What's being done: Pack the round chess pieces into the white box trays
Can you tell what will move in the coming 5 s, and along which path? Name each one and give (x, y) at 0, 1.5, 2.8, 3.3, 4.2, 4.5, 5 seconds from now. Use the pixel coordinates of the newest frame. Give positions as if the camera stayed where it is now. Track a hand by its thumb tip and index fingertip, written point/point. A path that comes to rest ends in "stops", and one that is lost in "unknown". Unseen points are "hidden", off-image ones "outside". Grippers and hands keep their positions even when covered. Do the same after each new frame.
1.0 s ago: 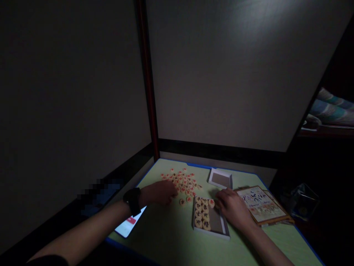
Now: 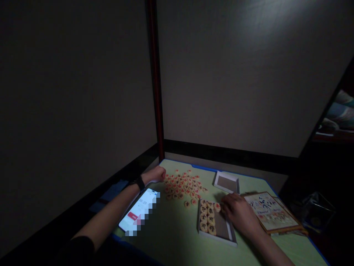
left hand: (159, 180)/(162, 180) (173, 172)/(177, 173) (200, 203)/(198, 206) (199, 202)/(197, 206) (222, 237)/(217, 233) (227, 237)/(218, 233) (226, 234)/(216, 230)
right hand: (225, 203)/(222, 207) (228, 204)/(223, 206) (235, 194)/(227, 192) (228, 182)/(221, 180) (194, 172)/(192, 175) (188, 173)/(185, 176) (187, 172)/(185, 172)

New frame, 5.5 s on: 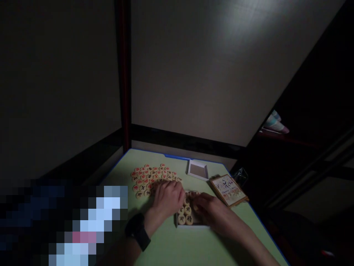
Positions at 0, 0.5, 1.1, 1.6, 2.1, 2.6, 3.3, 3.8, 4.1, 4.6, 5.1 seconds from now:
left hand: (179, 190)/(178, 193) (177, 189)/(176, 193) (179, 190)/(177, 194) (180, 192)/(178, 195) (192, 211)/(191, 210) (197, 223)/(191, 216) (207, 251)/(200, 243) (201, 240)/(197, 237) (200, 237)/(197, 236) (204, 235)/(198, 235) (204, 234)/(197, 235)
right hand: (198, 206)/(192, 208) (199, 204)/(195, 201) (195, 202)/(190, 199) (197, 205)/(191, 200) (205, 189)/(200, 188) (171, 165)/(164, 166) (189, 168)/(179, 169) (191, 170)/(181, 170) (184, 167)/(176, 169) (169, 169)/(165, 167) (163, 168)/(160, 170)

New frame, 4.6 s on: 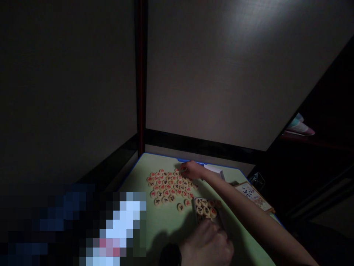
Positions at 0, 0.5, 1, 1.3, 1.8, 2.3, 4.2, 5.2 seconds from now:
left hand: (228, 250)/(221, 250) (228, 249)/(220, 250) (227, 244)/(219, 247) (229, 247)/(221, 253) (227, 246)/(221, 248) (225, 247)/(219, 249) (231, 250)/(220, 246) (223, 237)/(220, 240)
right hand: (184, 174)/(179, 172) (178, 173)/(174, 175) (163, 178)/(161, 178) stops

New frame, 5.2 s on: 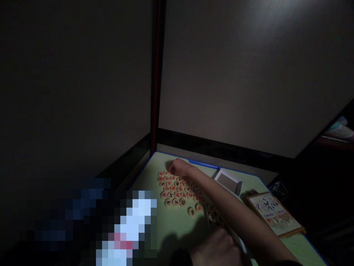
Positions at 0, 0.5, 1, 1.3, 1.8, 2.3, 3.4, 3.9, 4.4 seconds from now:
right hand: (174, 172)/(168, 174) (170, 173)/(164, 174) (190, 169)/(184, 170) (189, 170)/(184, 172) (192, 171)/(187, 173) (197, 174)/(190, 175) (241, 206)/(229, 199) (237, 208)/(225, 200) (237, 207)/(225, 200)

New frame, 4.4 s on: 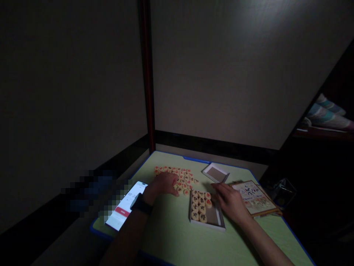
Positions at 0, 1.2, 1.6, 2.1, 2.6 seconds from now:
left hand: (176, 195)/(172, 186) (174, 189)/(173, 186) (172, 188)/(167, 180) (167, 194)/(164, 183) (167, 190)/(163, 182)

